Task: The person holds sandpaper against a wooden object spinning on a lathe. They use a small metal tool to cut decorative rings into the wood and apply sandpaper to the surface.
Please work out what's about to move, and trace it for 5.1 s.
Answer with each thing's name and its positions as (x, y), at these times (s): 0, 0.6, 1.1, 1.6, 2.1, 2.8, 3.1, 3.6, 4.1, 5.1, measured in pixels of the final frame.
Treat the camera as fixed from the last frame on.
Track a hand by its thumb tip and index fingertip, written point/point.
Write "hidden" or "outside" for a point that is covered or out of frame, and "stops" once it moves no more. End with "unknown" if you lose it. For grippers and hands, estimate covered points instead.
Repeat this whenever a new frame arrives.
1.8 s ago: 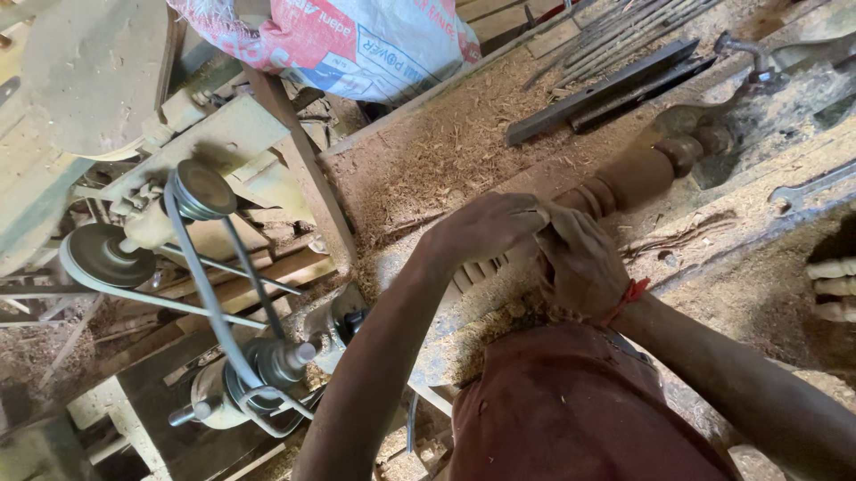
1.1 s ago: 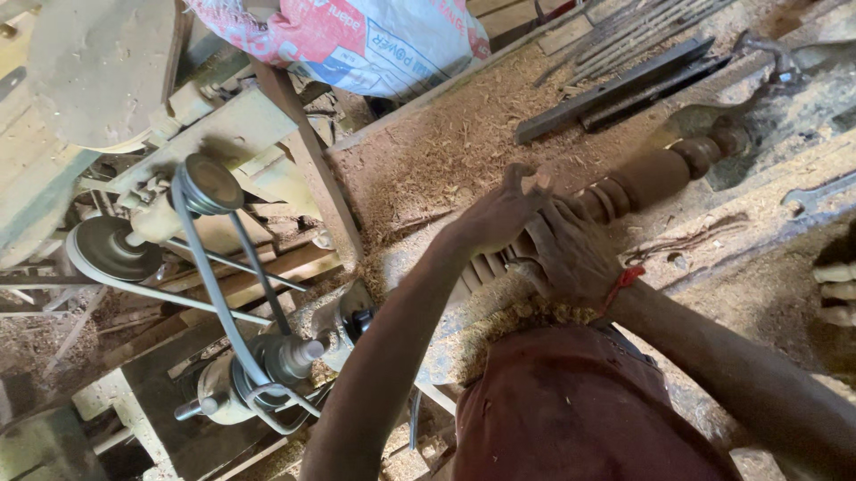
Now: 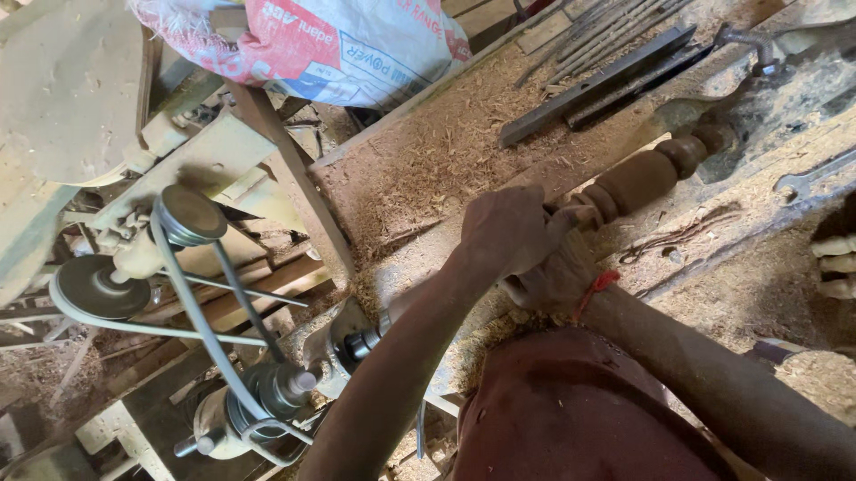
folded reddish sandpaper piece: hidden hidden hidden (535, 224) hidden hidden hidden (553, 225) (536, 231) (550, 225)
left hand: (581, 213)/(536, 218) (593, 207)/(541, 253) (586, 211)/(531, 256) (558, 222)/(525, 246) (588, 209)/(559, 239) (618, 211)/(581, 238) (610, 218)/(569, 251) (585, 221)/(543, 253) (564, 232)/(523, 262) (570, 235)/(533, 263)
right hand: (505, 280)/(498, 239) (499, 290)/(493, 255) (487, 300)/(483, 267) (481, 303)/(477, 274) (495, 299)/(494, 273) (515, 294)/(517, 271) (510, 299)/(513, 279) (498, 306)/(501, 288) (484, 311)/(489, 295) (488, 309)/(496, 299)

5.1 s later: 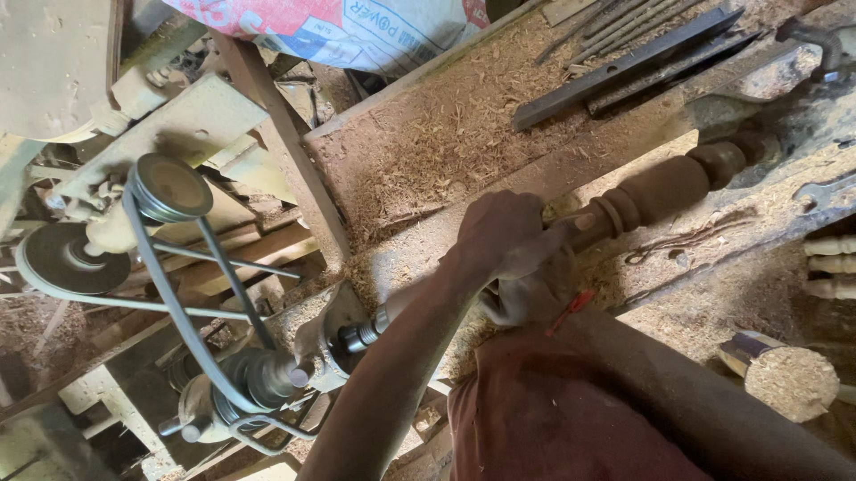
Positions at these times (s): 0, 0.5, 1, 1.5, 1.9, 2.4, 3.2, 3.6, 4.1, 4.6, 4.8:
folded reddish sandpaper piece: (550, 212) hidden hidden hidden (538, 189) (675, 293) (627, 369) (651, 374) (662, 390) (656, 414) (650, 424)
left hand: (573, 227)/(531, 254) (584, 219)/(541, 238) (608, 198)/(559, 228) (617, 144)/(556, 198) (517, 149)/(568, 185) (644, 313)/(621, 254) (588, 400)/(600, 399) (623, 399)/(627, 400) (618, 402)/(626, 387) (657, 439)/(642, 424) (639, 459)/(635, 439)
right hand: (480, 298)/(489, 287) (493, 288)/(505, 281) (506, 267)/(520, 264) (510, 222)/(524, 222) (544, 204)/(538, 210) (703, 259)/(643, 209) (647, 346)/(626, 338) (677, 362)/(661, 342) (699, 380)/(676, 366) (695, 399)/(674, 384) (698, 413)/(670, 396)

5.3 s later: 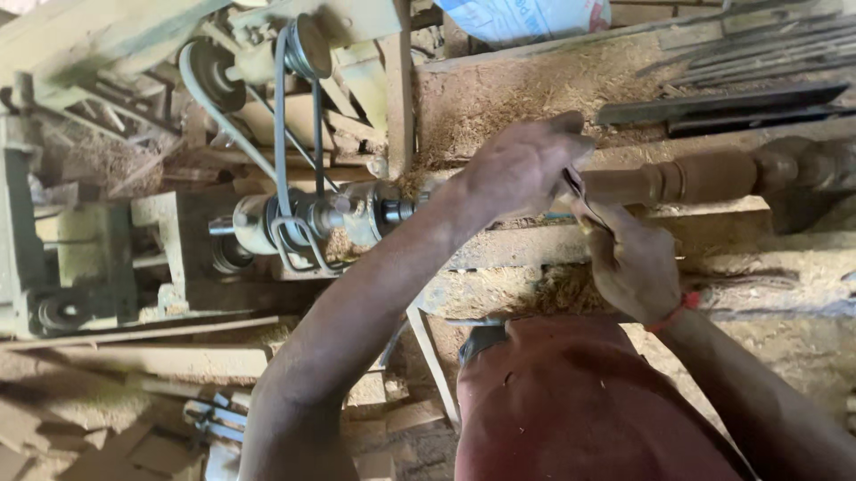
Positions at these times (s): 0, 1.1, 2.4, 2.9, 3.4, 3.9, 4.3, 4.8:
folded reddish sandpaper piece: (572, 184) (552, 179) (554, 190) (553, 194) (571, 190) (575, 187) (578, 182) (568, 191)
left hand: (548, 162)/(582, 153) (551, 187)/(569, 150) (552, 189)/(545, 167) (553, 186)/(540, 173) (578, 187)/(558, 165) (580, 186)/(558, 166) (584, 177)/(566, 160) (573, 188)/(556, 170)
right hand: (594, 224)/(584, 199) (553, 210)/(566, 161) (568, 216)/(567, 172) (571, 216)/(565, 176) (591, 211)/(584, 176) (595, 205)/(590, 173) (597, 200)/(593, 163) (584, 216)/(585, 175)

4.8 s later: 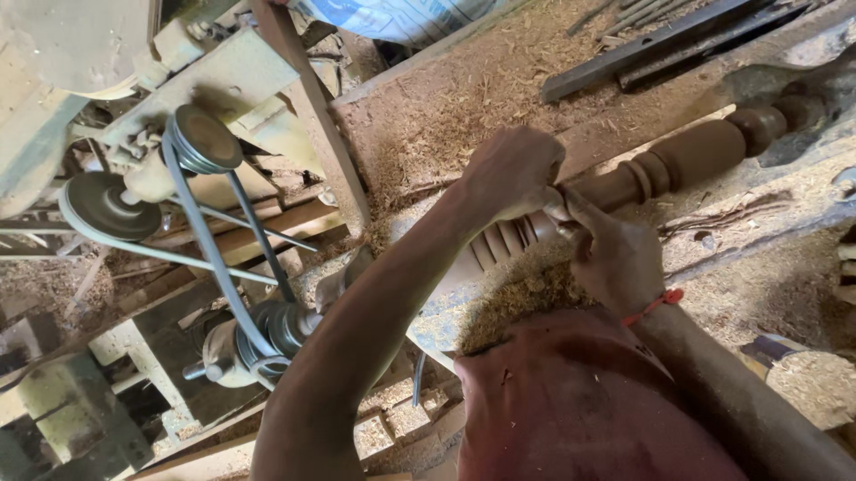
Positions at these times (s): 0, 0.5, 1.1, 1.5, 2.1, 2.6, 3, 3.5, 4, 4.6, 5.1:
folded reddish sandpaper piece: (558, 207) (539, 219) (556, 182) (573, 198) (558, 211) (562, 212) (570, 212) (589, 208) (604, 201) (617, 188) (607, 192)
left hand: (563, 203)/(537, 189) (545, 217)/(532, 192) (559, 173)/(549, 156) (561, 193)/(566, 163) (553, 194)/(541, 189) (552, 197)/(552, 201) (576, 169)/(570, 189) (564, 198)/(583, 167) (594, 181)/(608, 156) (608, 179)/(616, 140) (596, 177)/(613, 137)
right hand: (582, 226)/(571, 184) (560, 249)/(551, 195) (572, 211)/(562, 169) (584, 224)/(588, 172) (575, 246)/(567, 182) (582, 237)/(563, 184) (586, 233)/(570, 181) (604, 231)/(587, 175) (614, 215)/(606, 181) (633, 213)/(614, 160) (619, 209)/(611, 162)

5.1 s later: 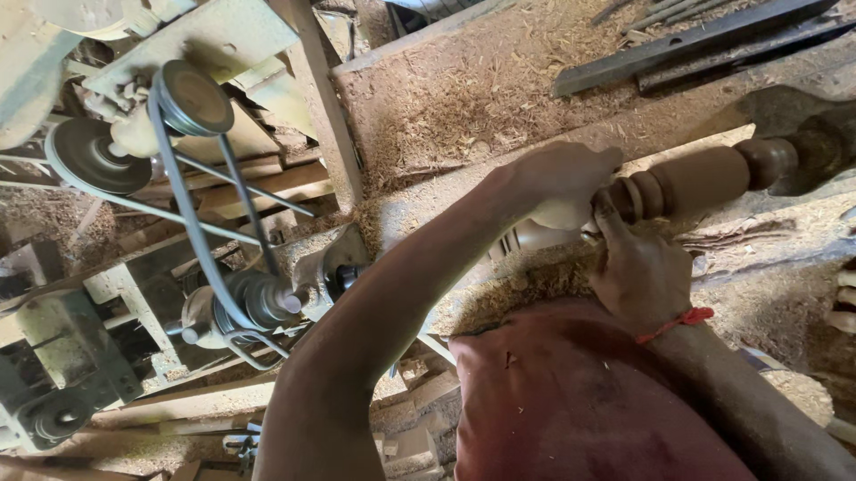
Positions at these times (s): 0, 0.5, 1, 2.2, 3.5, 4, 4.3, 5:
folded reddish sandpaper piece: (591, 226) (552, 247) (529, 247) (532, 235) (511, 224) (514, 227) (513, 225) (520, 235)
left hand: (581, 211)/(604, 171) (535, 241)/(571, 187) (519, 235)/(577, 191) (507, 210)/(535, 198) (489, 216)/(520, 204) (505, 208)/(506, 207) (501, 207)/(522, 202) (514, 217)/(537, 211)
right hand: (602, 244)/(601, 194) (570, 268)/(555, 200) (537, 264)/(533, 218) (542, 264)/(548, 230) (529, 266)/(522, 222) (534, 248)/(528, 227) (530, 258)/(527, 223) (527, 260)/(526, 223)

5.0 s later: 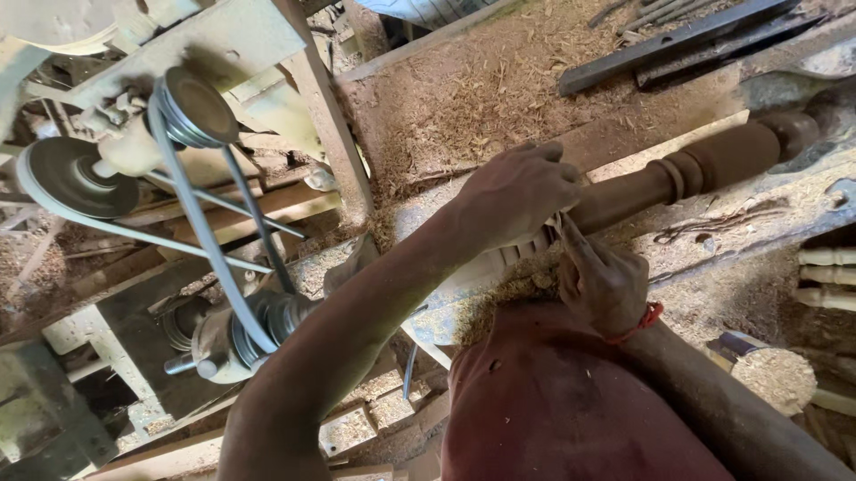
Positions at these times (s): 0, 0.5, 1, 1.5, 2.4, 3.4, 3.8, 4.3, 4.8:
folded reddish sandpaper piece: (558, 223) (552, 217) (532, 190) (658, 183) outside (678, 279) (658, 285) (673, 276) hidden
left hand: (550, 206)/(573, 198) (540, 212)/(561, 196) (529, 169)/(530, 176) (611, 212)/(656, 177) (628, 266)/(594, 229) (665, 328)/(640, 314) (671, 332)/(639, 323) (666, 343)/(647, 330) (718, 334)/(713, 324)
right hand: (565, 248)/(565, 211) (565, 257)/(561, 210) (551, 216)/(534, 196) (693, 243)/(672, 208) outside (757, 269)/(744, 259) (687, 287)/(661, 266) (703, 290)/(696, 273) (721, 331)/(711, 325)

